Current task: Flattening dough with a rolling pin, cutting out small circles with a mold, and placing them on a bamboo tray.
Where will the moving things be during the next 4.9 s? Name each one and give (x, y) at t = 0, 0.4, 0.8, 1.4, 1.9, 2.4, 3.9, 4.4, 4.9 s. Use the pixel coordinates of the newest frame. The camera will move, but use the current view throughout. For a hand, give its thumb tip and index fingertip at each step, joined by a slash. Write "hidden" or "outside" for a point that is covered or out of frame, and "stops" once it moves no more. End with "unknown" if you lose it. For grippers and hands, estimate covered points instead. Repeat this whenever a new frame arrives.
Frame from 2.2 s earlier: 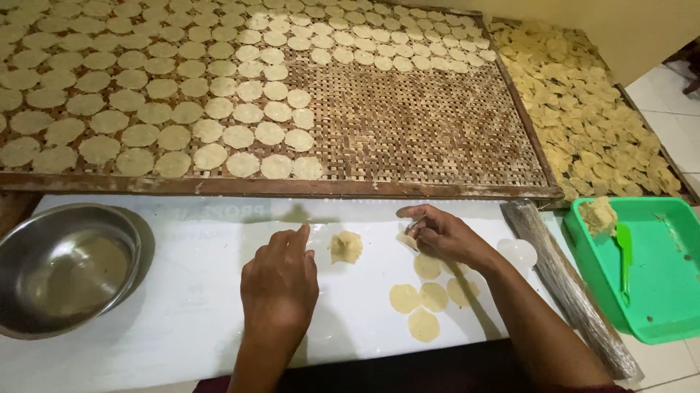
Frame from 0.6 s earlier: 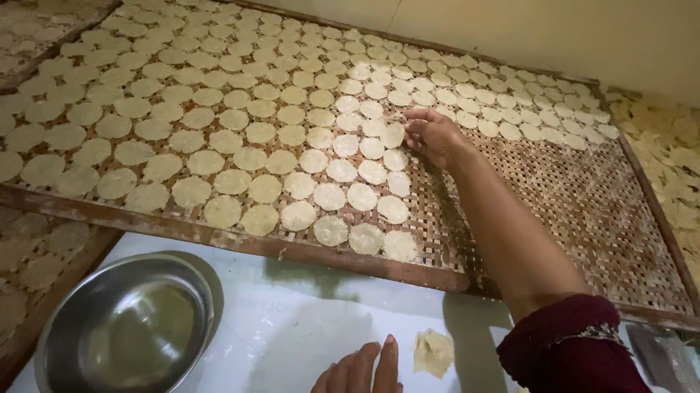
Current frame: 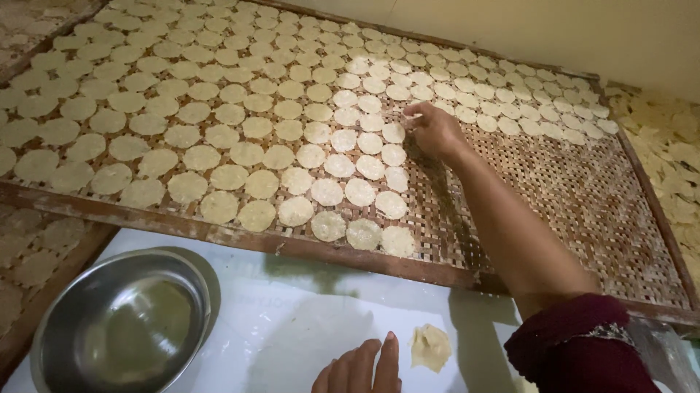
round dough disc: (535, 387) (535, 387) (535, 387) (528, 377) (529, 378) (540, 349) (387, 93) (389, 99) (396, 108)
left hand: (393, 373)/(389, 338) (392, 358)/(393, 322) (403, 365)/(405, 324) (409, 367)/(409, 330) (410, 366)/(405, 328) (405, 364)/(401, 326) unknown
right hand: (415, 130)/(403, 113) (470, 173)/(454, 142) (559, 342)/(556, 327) outside/(524, 367) (533, 386)/(524, 345) (553, 359)/(540, 324) (410, 94)/(408, 80) (407, 99)/(404, 87) (429, 116)/(406, 95)

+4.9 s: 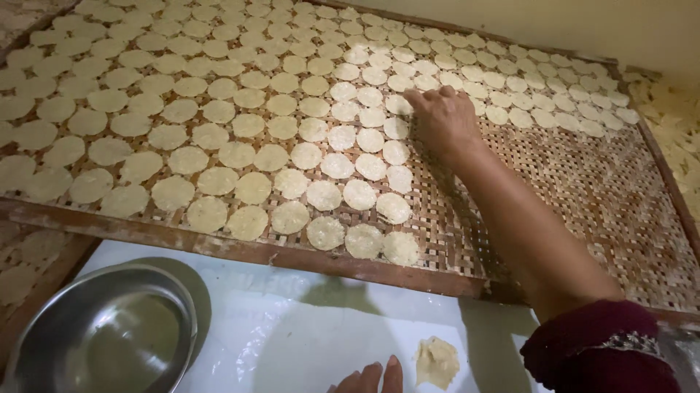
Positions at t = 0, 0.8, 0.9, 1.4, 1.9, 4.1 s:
round dough disc: hidden outside outside outside outside (418, 132)
left hand: (384, 385)/(387, 362) outside/(415, 387) outside/(420, 390) outside/(423, 381) outside/(416, 379) (390, 391)/(394, 376)
right hand: (432, 122)/(406, 99) outside/(588, 376) outside/(583, 390) outside/(573, 376) outside/(609, 347) (450, 128)/(434, 103)

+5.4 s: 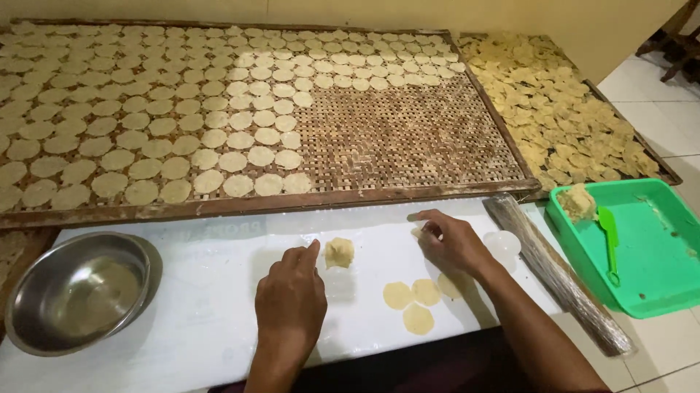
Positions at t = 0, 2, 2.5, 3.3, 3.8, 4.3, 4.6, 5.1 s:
round dough disc: (419, 233) (303, 112) stops
round dough disc: (452, 284) (452, 284) (452, 284) (452, 284) (447, 270) (442, 267) (450, 271) (446, 219)
left hand: (313, 272)/(314, 246) (327, 292)/(328, 287) unknown
right hand: (418, 237)/(413, 217) (309, 100)/(294, 95) (302, 109)/(292, 97) (378, 151)/(357, 130) (453, 268)/(452, 255) (445, 277)/(443, 257) (457, 265)/(449, 244) (458, 209)/(441, 189)

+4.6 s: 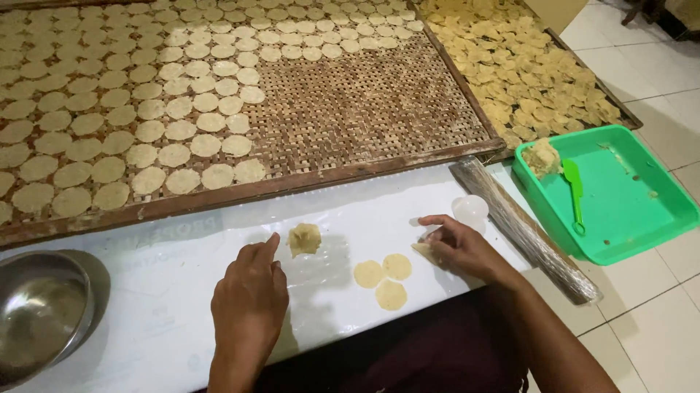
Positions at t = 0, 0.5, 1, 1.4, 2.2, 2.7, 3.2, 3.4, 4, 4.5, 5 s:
round dough disc: (424, 251) (412, 199) (291, 124) (251, 116) (253, 115) stops
left hand: (275, 268)/(273, 240) (273, 270)/(273, 242) (273, 271)/(271, 243) (274, 276)/(275, 246) (283, 275)/(284, 254) (286, 276)/(285, 255) (272, 270)/(271, 243) (265, 261)/(262, 231) (270, 267)/(270, 240) (272, 265)/(271, 237) (275, 265)/(275, 238)
right hand: (430, 245)/(421, 225) (426, 189)/(407, 168) (309, 111)/(289, 95) (266, 101)/(243, 93) (261, 102)/(243, 93) (263, 100)/(248, 94) (299, 111)/(274, 100) (345, 152)/(333, 147) (394, 275)/(400, 263) (389, 266)/(385, 254) (398, 266)/(385, 257)

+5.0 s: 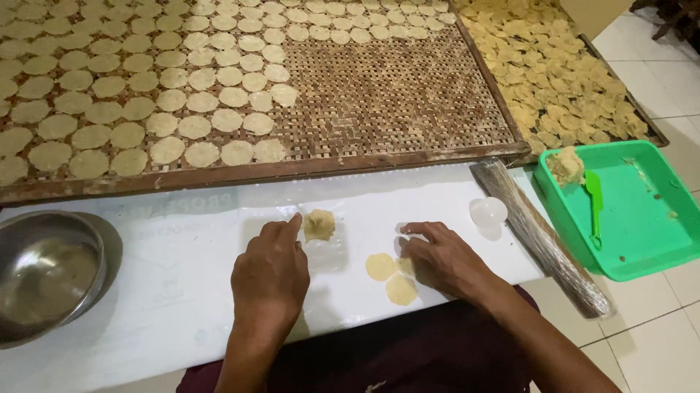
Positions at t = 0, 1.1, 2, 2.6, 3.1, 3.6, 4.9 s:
round dough disc: (406, 264) (347, 229) (311, 181) (280, 124) stops
left hand: (295, 246)/(298, 220) (333, 234)/(330, 210) (296, 240)/(261, 195) (248, 232)/(217, 190) (247, 229)/(218, 188) (252, 231)/(228, 192) (224, 228)/(197, 182)
right hand: (415, 261)/(403, 250) (391, 244)/(363, 240) (322, 170)/(317, 140) (294, 105)/(283, 97) (296, 106)/(287, 96) (293, 106)/(281, 94) (372, 252)/(377, 244)

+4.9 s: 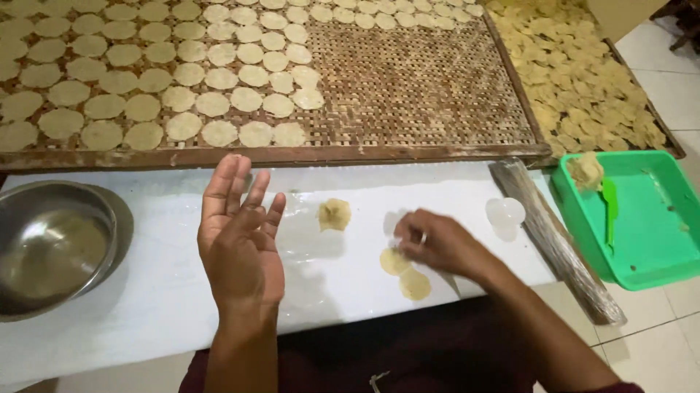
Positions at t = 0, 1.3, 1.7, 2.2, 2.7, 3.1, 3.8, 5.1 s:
round dough disc: (395, 261) (388, 192) (334, 152) (324, 137) (320, 133) (324, 133) (317, 133) (334, 138)
left hand: (259, 210)/(230, 159) (258, 215)/(237, 167) (255, 217)/(233, 174) (252, 218)/(231, 173) (252, 220)/(231, 174) (253, 219)/(232, 173) stops
right hand: (398, 245)/(403, 236) (400, 181)/(381, 164) (343, 139)/(322, 127) (343, 127)/(320, 114) (341, 131)/(317, 115) (338, 125)/(319, 113) (342, 130)/(316, 112) (424, 312)/(421, 290)

